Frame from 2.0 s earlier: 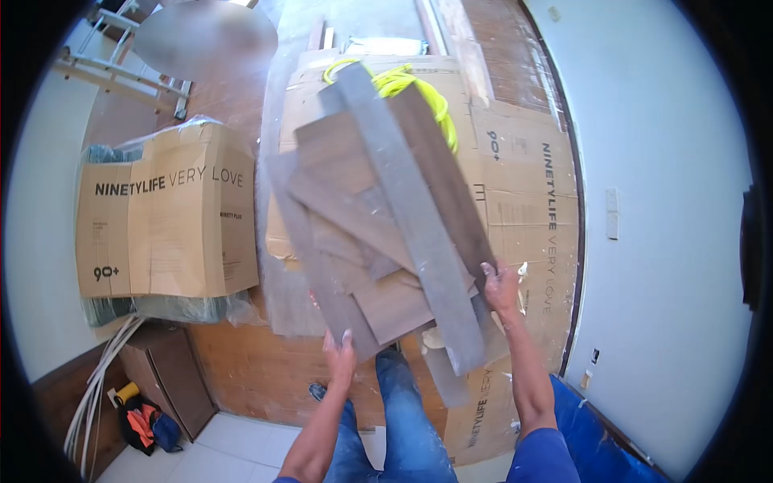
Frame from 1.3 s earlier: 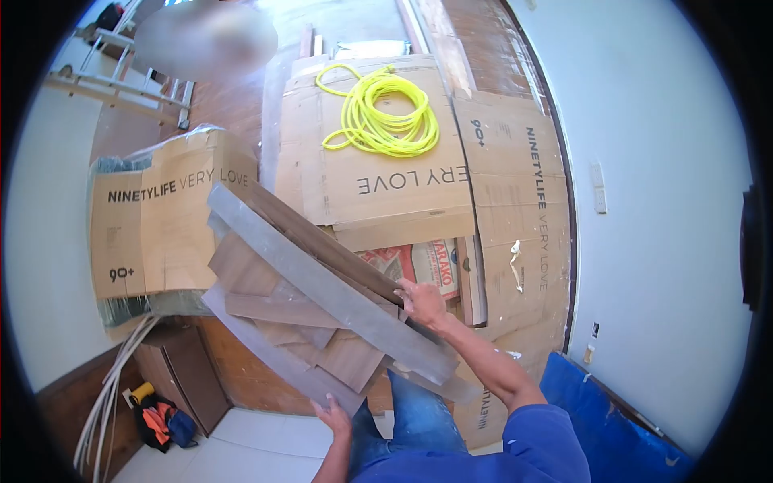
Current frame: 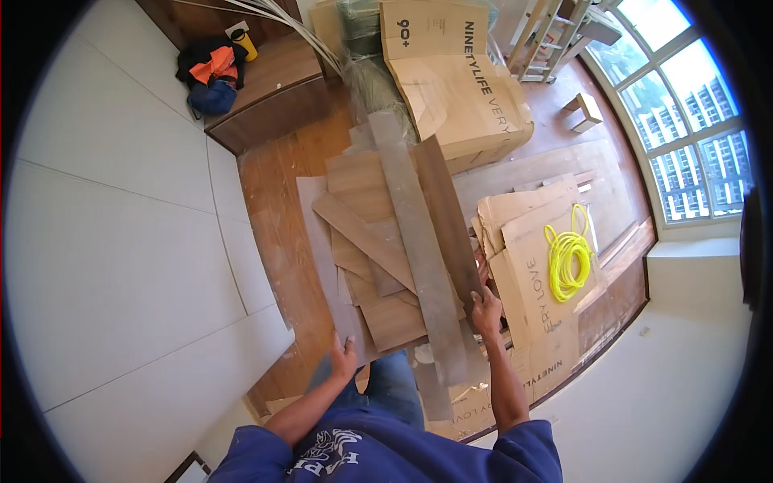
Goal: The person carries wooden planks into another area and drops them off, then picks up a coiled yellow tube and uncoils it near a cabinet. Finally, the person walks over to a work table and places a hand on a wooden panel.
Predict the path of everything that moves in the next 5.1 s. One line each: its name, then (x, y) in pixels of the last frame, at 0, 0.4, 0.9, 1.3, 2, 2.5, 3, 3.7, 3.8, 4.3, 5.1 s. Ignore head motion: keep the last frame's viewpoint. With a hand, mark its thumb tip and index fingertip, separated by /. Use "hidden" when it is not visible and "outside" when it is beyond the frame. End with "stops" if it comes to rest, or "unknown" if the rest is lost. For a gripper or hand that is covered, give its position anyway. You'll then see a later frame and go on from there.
stack of brown wooden planks: (386, 248) (352, 272) (323, 284) (325, 290) (429, 328) (452, 323) (418, 315) (355, 361) (349, 367) (324, 416) outside
left hand: (351, 336)/(340, 327) (317, 359)/(312, 351) (304, 380)/(305, 380) (318, 393)/(318, 384) (348, 413)/(358, 394) (360, 388)/(387, 382) (391, 391)/(400, 384) (441, 424)/(438, 415) (444, 420)/(439, 412) (425, 430)/(421, 426) outside
right hand: (475, 293)/(478, 288) (456, 306)/(460, 295) (450, 323)/(459, 306) (462, 312)/(471, 295) (527, 317)/(531, 303) (555, 301)/(554, 288) (556, 257)/(554, 241) (510, 273)/(507, 266) (488, 277)/(483, 274) (337, 335)/(334, 334) outside/(244, 480)

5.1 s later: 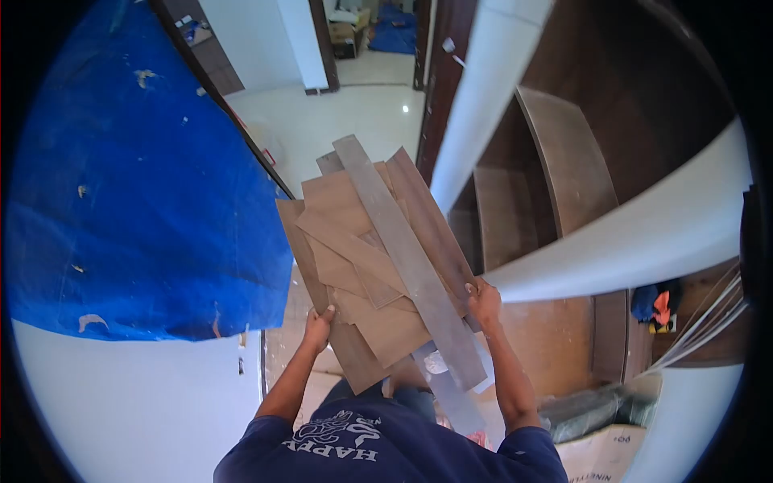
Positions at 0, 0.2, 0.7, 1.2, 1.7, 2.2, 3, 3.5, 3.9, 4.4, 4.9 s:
stack of brown wooden planks: (377, 263) (345, 215) (312, 122) (293, 81) (270, 60) (255, 59) (229, 65) (189, 88) (164, 112) (135, 151) (114, 196)
left hand: (334, 307)/(337, 303) (296, 245)/(298, 242) (268, 131)/(270, 135) (255, 86)/(258, 90) (243, 65)/(246, 71) (241, 58)/(243, 62) (225, 60)/(225, 62) (187, 78)/(187, 81) (162, 100)/(163, 104) (134, 138)/(136, 141) (108, 176)/(111, 179)
right hand: (470, 287)/(473, 283) (435, 219)/(438, 215) (373, 100)/(376, 102) (335, 51)/(339, 53) (302, 26)/(305, 25) (280, 22)/(280, 22) (244, 34)/(244, 34) (200, 55)/(200, 56) (167, 79)/(166, 80) (132, 115)/(131, 116) (101, 162)/(101, 164)

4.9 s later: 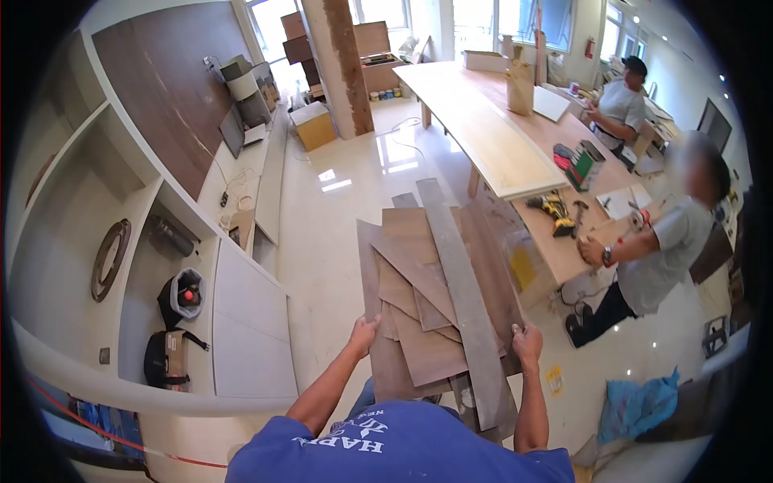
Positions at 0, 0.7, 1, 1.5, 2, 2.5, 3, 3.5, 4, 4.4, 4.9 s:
stack of brown wooden planks: (437, 302) (381, 202) (363, 174) (335, 143) (314, 120) (306, 117) stops
left hand: (378, 316)/(381, 316) (335, 197)/(337, 198) (324, 163)/(325, 164) (303, 131)/(303, 134) (284, 109)/(286, 110) (281, 110)/(282, 110) (283, 110)/(282, 112) (290, 113)/(296, 117) (282, 113)/(285, 115) (270, 130)/(273, 133) (297, 120)/(301, 123)
right hand: (513, 327)/(518, 323) (430, 177)/(435, 177) (400, 141)/(404, 141) (360, 106)/(364, 106) (329, 89)/(332, 90) (320, 92)/(322, 92) (315, 94)/(318, 94) (267, 105)/(267, 104) (309, 103)/(315, 102) (301, 129)/(309, 134) (290, 161)/(294, 171)

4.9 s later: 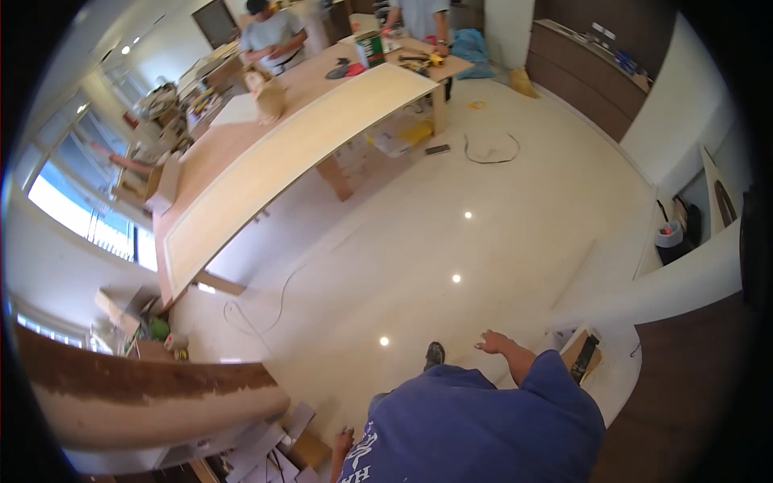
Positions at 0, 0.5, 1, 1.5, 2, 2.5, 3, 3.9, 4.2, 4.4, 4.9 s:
left hand: (352, 427)/(348, 424) (407, 318)/(408, 320) (453, 194)/(442, 212) (490, 140)/(484, 144) (518, 145)/(510, 148) (574, 85)/(571, 86) (588, 119)/(582, 121) (656, 127)/(655, 129) (672, 146)/(672, 150) (677, 156)/(676, 159) (701, 203)/(699, 205)
right hand: (474, 346)/(482, 334) (525, 268)/(531, 264) (533, 286)/(536, 290) (563, 223)/(559, 223) (599, 182)/(597, 181) (609, 163)/(609, 167) (649, 158)/(649, 162) (633, 166)/(630, 171) (679, 188)/(678, 194) (695, 198)/(694, 204) (688, 215)/(684, 218)

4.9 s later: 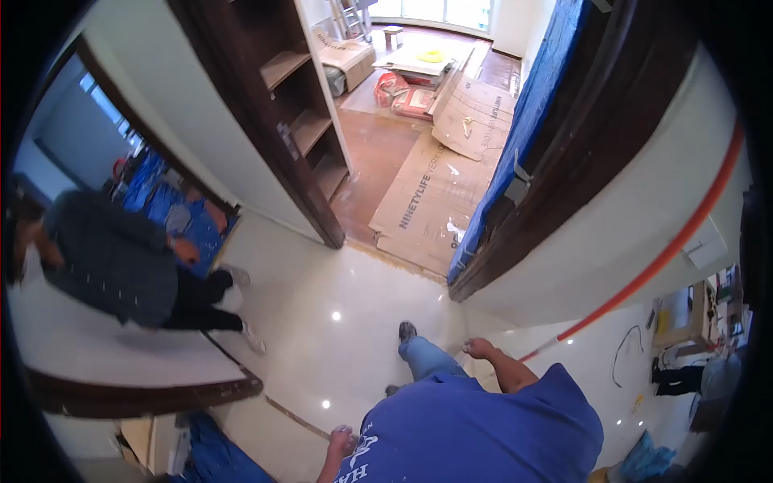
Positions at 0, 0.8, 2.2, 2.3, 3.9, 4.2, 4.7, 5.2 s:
coiled yellow tube: (430, 56) (430, 56) (430, 56) (430, 56) (428, 56) (419, 53) (399, 32) (384, 9)
left hand: (352, 427)/(351, 425) (347, 251)/(344, 251) (343, 86)/(341, 91) (338, 82)/(336, 87) (329, 38)/(326, 42) (336, 36)/(334, 39) (352, 36)/(351, 40) (368, 31)/(372, 34)
right hand: (461, 350)/(465, 345) (438, 194)/(441, 193) (406, 62)/(409, 65) (401, 64)/(403, 68) (416, 52)/(420, 53) (409, 50)/(411, 51) (391, 30)/(396, 31) (369, 6)/(373, 4)

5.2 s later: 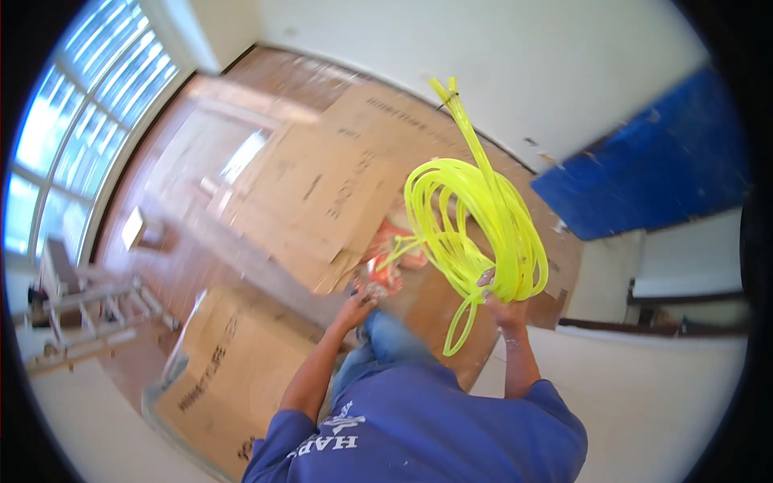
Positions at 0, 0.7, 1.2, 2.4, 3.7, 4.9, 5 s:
coiled yellow tube: (476, 232) (658, 278) (684, 272) (699, 268) (697, 268) stops
left hand: (374, 303)/(374, 292) (480, 279)/(479, 272) (477, 287)/(470, 291) (708, 255)/(704, 258) (696, 269)/(696, 270) (698, 251)/(696, 249) (697, 253)/(696, 252)
right hand: (485, 293)/(487, 274) (630, 311)/(640, 300) (664, 287)/(671, 281) (679, 273)/(682, 273) (686, 272)/(684, 268) (680, 283)/(680, 284) (681, 284)/(681, 285)

